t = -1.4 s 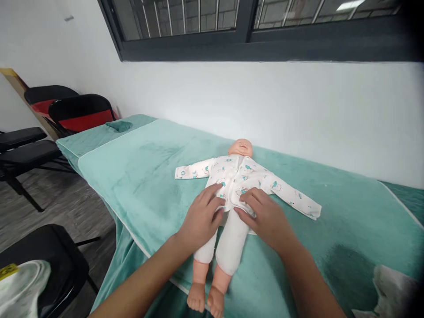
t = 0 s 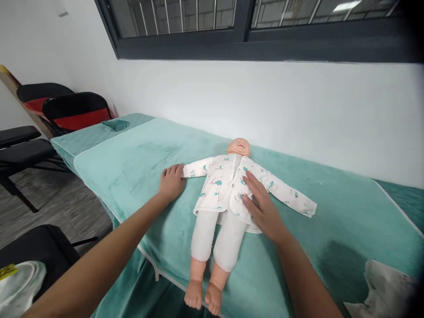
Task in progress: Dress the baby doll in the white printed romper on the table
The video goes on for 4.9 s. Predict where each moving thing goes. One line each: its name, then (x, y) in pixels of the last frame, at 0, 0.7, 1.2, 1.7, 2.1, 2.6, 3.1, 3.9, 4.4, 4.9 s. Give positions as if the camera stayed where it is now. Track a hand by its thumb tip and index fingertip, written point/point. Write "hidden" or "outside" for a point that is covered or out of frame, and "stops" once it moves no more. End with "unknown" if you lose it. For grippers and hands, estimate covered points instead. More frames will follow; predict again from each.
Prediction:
left hand: (183, 176)/(183, 164) (173, 166)/(177, 155) (173, 164)/(177, 156) (173, 164)/(178, 156) (175, 164)/(178, 155) (175, 164)/(180, 156) (176, 164)/(180, 156) (176, 164)/(180, 157) (175, 164)/(180, 156) (178, 176)/(179, 168)
right hand: (243, 197)/(241, 177) (240, 165)/(244, 168) (234, 156)/(235, 162) (227, 230)/(238, 205) (293, 196)/(306, 196) (298, 192)/(302, 193) (310, 181)/(312, 177) (283, 188)/(272, 172) (278, 195)/(272, 176) (233, 214)/(237, 205)

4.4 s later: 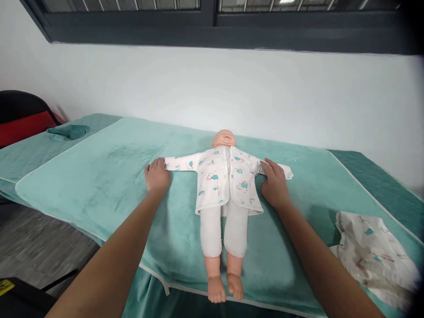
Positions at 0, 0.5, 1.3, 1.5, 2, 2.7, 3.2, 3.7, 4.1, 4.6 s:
baby doll: (225, 194) (225, 194) (224, 195) (225, 188) (223, 176) (223, 180) stops
white printed baby shirt: (227, 177) (227, 177) (225, 176) (226, 171) (226, 162) (224, 163) (222, 168) (220, 187) stops
white printed baby pants: (372, 254) (372, 254) (372, 254) (372, 254) (372, 254) (372, 254) (372, 254) (372, 254) (367, 248) (311, 248)
left hand: (162, 168)/(165, 159) (169, 181)/(169, 172) (206, 176)/(204, 172) (210, 169)/(205, 164) (204, 164)/(203, 162) (195, 179)/(195, 175) (200, 194)/(197, 180) (195, 195)/(195, 185) (226, 264)/(227, 237) (230, 237)/(236, 224)
right hand: (268, 179)/(260, 163) (236, 206)/(238, 197) (249, 180)/(251, 185) (247, 171)/(249, 177) (248, 176)/(252, 174) (252, 191)/(255, 186) (245, 196)/(250, 188) (256, 213)/(257, 200) (378, 277)/(388, 257) (323, 235)/(312, 224)

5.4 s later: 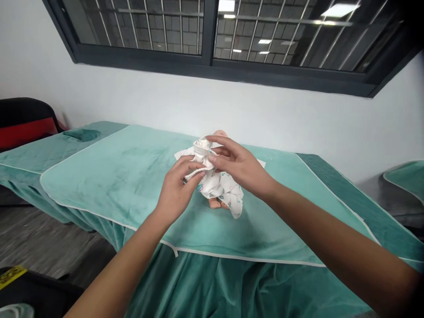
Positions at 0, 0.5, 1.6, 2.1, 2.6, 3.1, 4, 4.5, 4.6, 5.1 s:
white printed baby pants: (216, 179) (210, 175) (217, 195) (214, 196) (212, 203) (217, 237) (219, 220) (217, 198) (218, 195) (217, 193)
left hand: (204, 172)/(206, 168) (208, 136)/(209, 130) (223, 166)/(222, 169) (225, 186)/(221, 190) (214, 182)/(220, 178) (218, 209)/(221, 203) (231, 192)/(230, 195) (232, 170)/(231, 170) (232, 166)/(231, 167) (227, 161)/(230, 159)
right hand: (211, 158)/(207, 138) (210, 142)/(206, 125) unknown

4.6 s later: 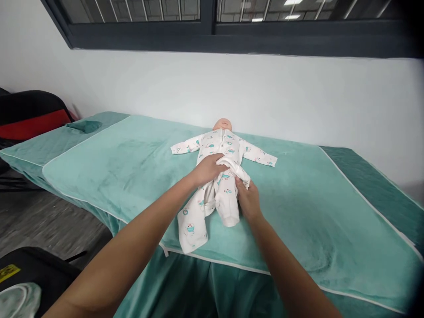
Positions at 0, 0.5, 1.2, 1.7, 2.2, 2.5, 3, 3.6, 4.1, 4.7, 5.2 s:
white printed baby pants: (214, 196) (214, 191) (210, 188) (210, 186) (209, 189) (209, 188) (217, 189) (214, 201) (213, 217) (210, 216) (202, 205)
left hand: (228, 166)/(227, 167) (225, 158)/(228, 156) (213, 158)/(215, 153) (214, 154)/(212, 156) (218, 157)/(216, 161) (215, 152)/(216, 153) (218, 165)/(217, 168) (209, 181)/(208, 186) (201, 213)/(197, 214) (196, 211)/(193, 213) (188, 183)/(185, 187)
right hand: (235, 178)/(234, 174) (235, 167)/(237, 174) (210, 159)/(214, 160) (215, 156)/(221, 162) (216, 157)/(214, 155) (214, 160)/(211, 158) (215, 160)/(213, 159) (215, 181)/(214, 180) (211, 191)/(216, 193) (208, 190)/(217, 189) (204, 187)/(208, 186)

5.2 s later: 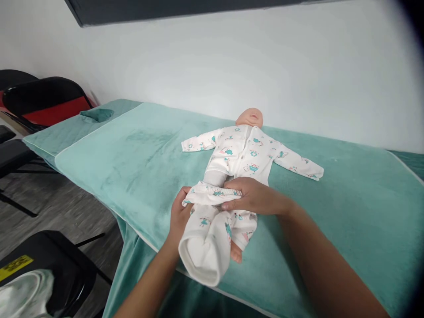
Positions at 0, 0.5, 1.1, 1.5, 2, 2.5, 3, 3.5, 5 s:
baby doll: (237, 170) (237, 170) (237, 170) (237, 170) (237, 170) (237, 170) (240, 169) (248, 168) (244, 166)
white printed baby pants: (216, 224) (215, 212) (220, 207) (219, 204) (219, 206) (226, 209) (240, 212) stops
left hand: (200, 196)/(195, 199) (205, 170)/(203, 177) (201, 203)/(196, 219) (199, 188)/(198, 197) (200, 185)/(200, 189) (196, 176)/(197, 180) (219, 163)/(219, 158) (235, 174)/(227, 153) (188, 168)/(183, 162)
right hand: (221, 208)/(226, 204) (223, 193)/(226, 196) (228, 186)/(236, 187) (229, 186)/(234, 188) (227, 188)/(233, 188) (228, 189)/(228, 185) (260, 159)/(269, 174) (268, 156)/(278, 155) (311, 172)/(307, 171)

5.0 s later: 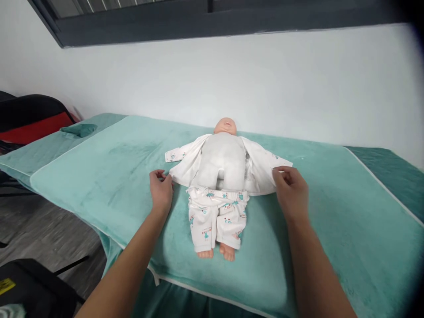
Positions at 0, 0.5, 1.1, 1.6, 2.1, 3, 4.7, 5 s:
white printed baby pants: (218, 216) (217, 218) (219, 216) (219, 207) (219, 200) (220, 197) (217, 195) (216, 198)
left hand: (171, 178)/(165, 172) (190, 189)/(193, 190) (198, 203)/(195, 200) (200, 174)/(195, 178) (202, 156)/(199, 161) (201, 169)/(204, 165) (202, 162)/(201, 160) (198, 161)/(199, 156)
right hand: (275, 172)/(274, 172) (238, 205)/(239, 196) (242, 186)/(250, 190) (250, 176)/(247, 178) (242, 159)/(242, 167) unknown

